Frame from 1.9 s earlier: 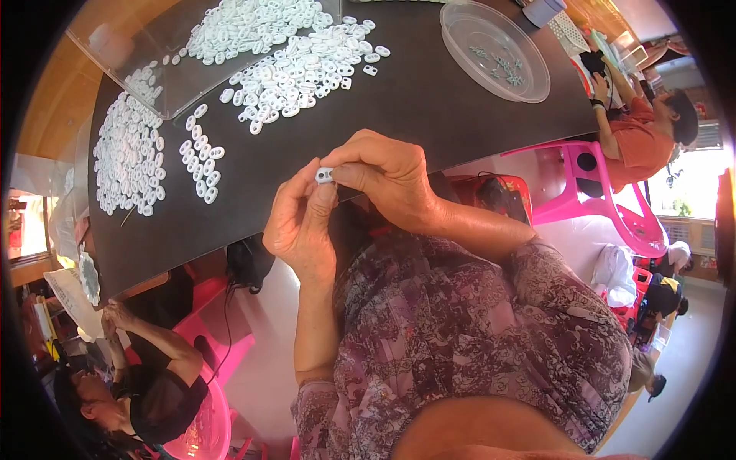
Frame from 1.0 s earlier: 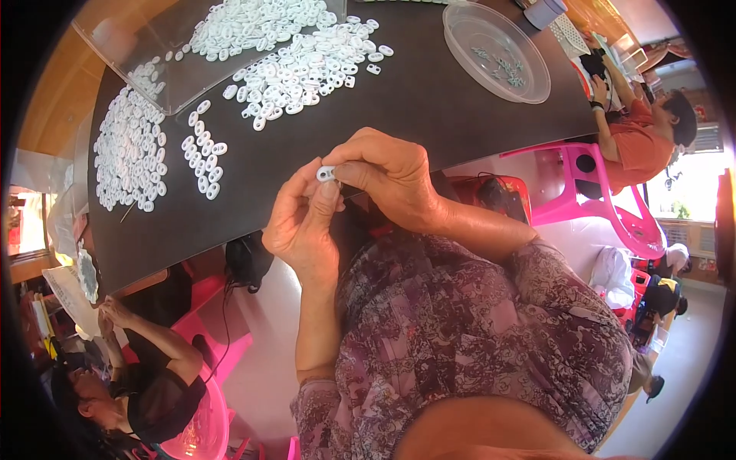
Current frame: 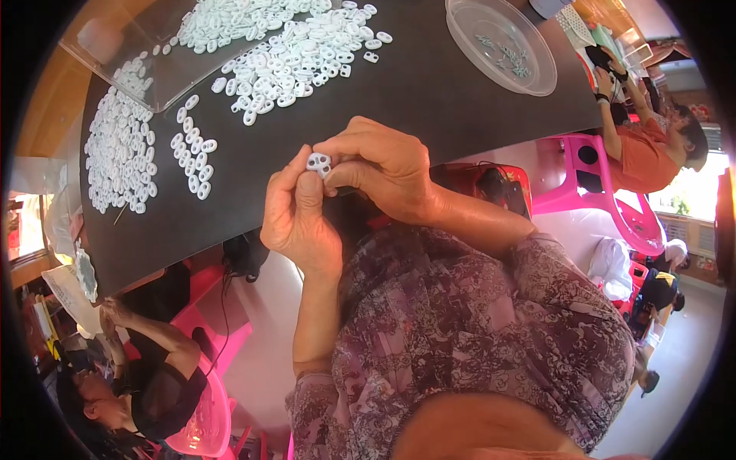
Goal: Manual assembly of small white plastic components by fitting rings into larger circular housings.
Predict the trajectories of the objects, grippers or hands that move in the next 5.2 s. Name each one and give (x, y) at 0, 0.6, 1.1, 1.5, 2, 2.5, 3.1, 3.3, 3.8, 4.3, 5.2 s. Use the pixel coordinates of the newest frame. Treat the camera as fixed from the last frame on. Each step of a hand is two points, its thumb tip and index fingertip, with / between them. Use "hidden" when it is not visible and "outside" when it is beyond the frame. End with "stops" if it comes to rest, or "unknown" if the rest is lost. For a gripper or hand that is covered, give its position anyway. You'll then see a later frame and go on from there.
white oval plastic housing: (319, 161) (321, 154) (317, 150) (320, 138) (319, 136) (319, 138) (339, 150) (342, 154) (338, 147) (435, 51) hidden
small white plastic insert: (323, 170) (326, 161) (322, 153) (320, 146) (320, 143) (319, 144) (340, 157) (343, 160) hidden hidden hidden
left hand: (312, 170)/(305, 151) (311, 165)/(308, 150) (312, 160)/(314, 150) (309, 151)/(303, 132) (314, 146)/(307, 122) (312, 151)/(305, 128) (331, 163)/(325, 137) (335, 161)/(332, 141) (331, 153)/(329, 133) (361, 151)/(347, 128) (364, 140)/(357, 124)
right hand: (333, 170)/(321, 148) (331, 162)/(326, 138) (324, 155)/(320, 136) (331, 152)/(320, 127) (327, 148)/(321, 118) (330, 149)/(324, 124) (347, 156)/(349, 131) (351, 158)/(351, 138) (352, 152)/(353, 137) (440, 57)/(447, 48) outside

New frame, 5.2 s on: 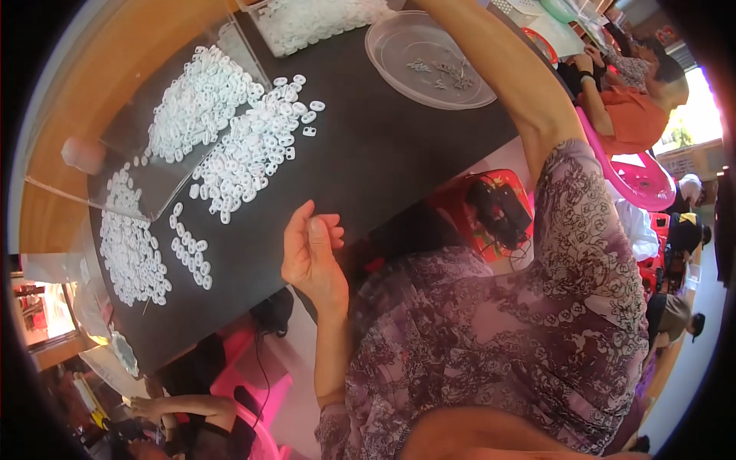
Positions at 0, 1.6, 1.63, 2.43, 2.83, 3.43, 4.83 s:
small white plastic insert: (309, 131) hidden hidden (338, 208) (333, 211) (330, 213) (311, 216)
left hand: (317, 218)/(310, 203) (311, 156)/(320, 148) (315, 160)/(324, 152) (341, 210)/(333, 205) (336, 211)/(329, 205) (332, 214)/(326, 207) (309, 217)/(308, 210)
right hand: outside (442, 84)/(440, 81) (441, 88)/(440, 84) (420, 85)/(423, 83) (424, 80)/(414, 79) (421, 86)/(415, 82) (348, 175)/(342, 173)

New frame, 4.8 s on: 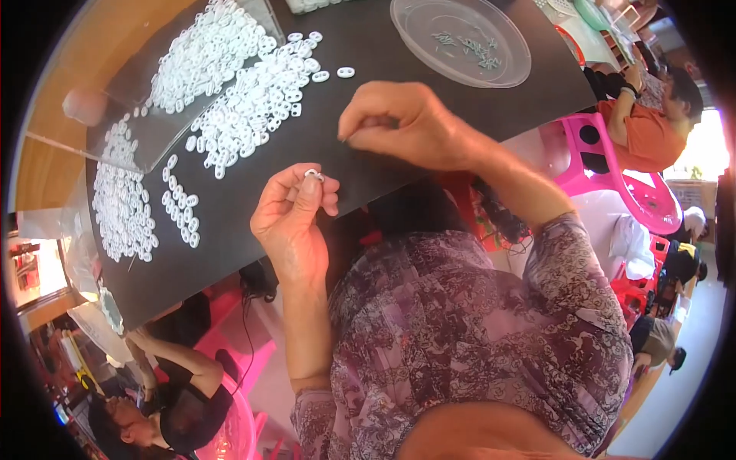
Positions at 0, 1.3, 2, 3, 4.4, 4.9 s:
small white plastic insert: (313, 175) (284, 199) (279, 201) (282, 196) (272, 198) (274, 199)
tiny metal spring: (345, 141) (291, 194) (284, 194) stops
left hand: (310, 176)/(311, 168) (284, 200)/(285, 192) (279, 204)/(279, 193) (279, 199)/(280, 191) (267, 199)/(268, 191) (275, 199)/(275, 193)
right hand: (360, 135)/(353, 131) (297, 193)/(294, 186) (291, 190)/(293, 187) (296, 187)/(301, 186) (304, 328)/(244, 339) (288, 324)/(244, 336)

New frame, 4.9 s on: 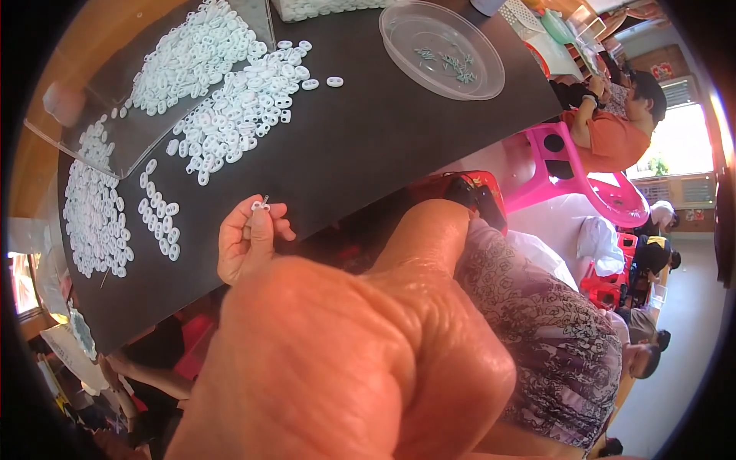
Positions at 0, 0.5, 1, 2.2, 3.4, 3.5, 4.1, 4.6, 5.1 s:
white oval plastic housing: (335, 82) (335, 82) (335, 85) (296, 153) (261, 195) (263, 194) (260, 204) stops
right hand: (325, 321)/(283, 337) (335, 112)/(327, 104) (344, 85)/(341, 80) (302, 152)/(294, 150) (272, 192)/(266, 189) (274, 191)/(266, 188) (280, 209)/(256, 194) (274, 214)/(258, 196) (272, 214)/(262, 195)

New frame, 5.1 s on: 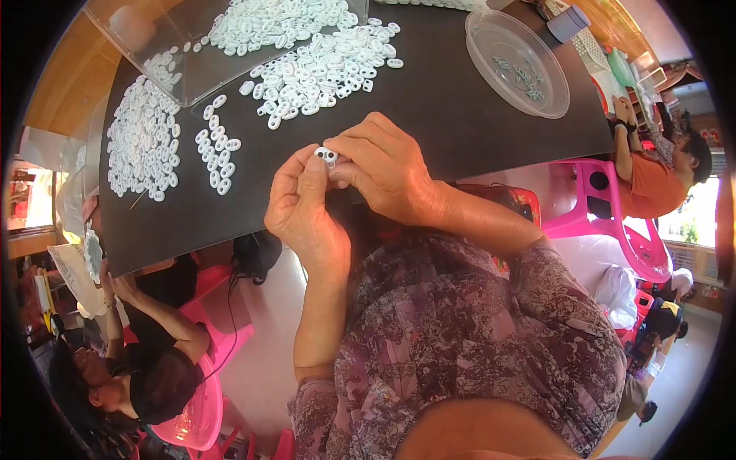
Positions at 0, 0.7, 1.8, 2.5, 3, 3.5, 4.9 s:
small white plastic insert: (329, 163) (326, 169) (317, 180) (316, 179) (320, 191) hidden hidden
white oval plastic housing: (325, 154) (323, 160) (314, 171) (314, 172) (318, 184) (318, 181) hidden
left hand: (313, 161)/(313, 150) (313, 166)/(312, 149) (297, 180)/(302, 163) (296, 186)/(304, 170) (298, 201)/(305, 182) (300, 190)/(308, 177) (360, 90)/(364, 86)
right hand: (338, 169)/(336, 147) (334, 175)/(332, 151) (323, 186)/(321, 162) (320, 182)/(320, 162) (319, 193)/(323, 172) (318, 183)/(321, 168) (429, 16)/(426, 12)

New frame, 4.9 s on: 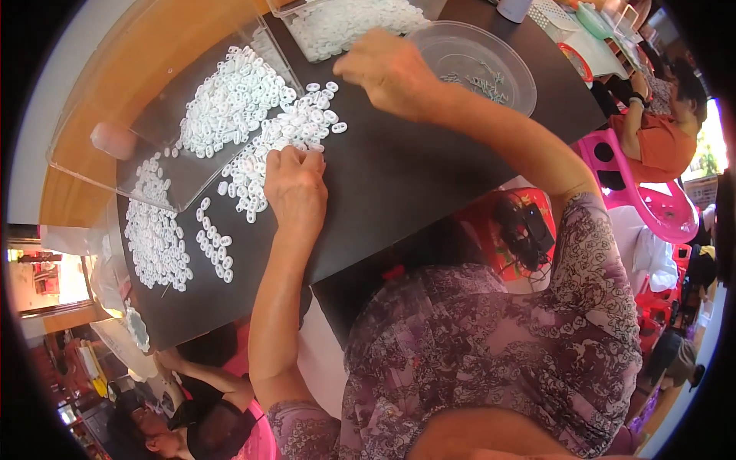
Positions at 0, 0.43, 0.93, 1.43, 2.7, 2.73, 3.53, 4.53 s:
small white plastic insert: hidden hidden (344, 193) (332, 218) (324, 232) (322, 233) (305, 248) (305, 250)
left hand: (317, 163)/(319, 159) (324, 177)/(323, 176) (330, 197)/(333, 189) (328, 216)/(328, 211) (323, 226)/(325, 222) (323, 226)/(325, 222) (306, 238)/(312, 237) (308, 240)/(311, 239)
right hand: (352, 71)/(347, 69) (385, 132)/(375, 130) (453, 96)/(449, 93) (455, 86)/(448, 82) (448, 81)/(451, 80) (446, 83)/(448, 81) (322, 237)/(317, 229) (322, 240)/(317, 231)

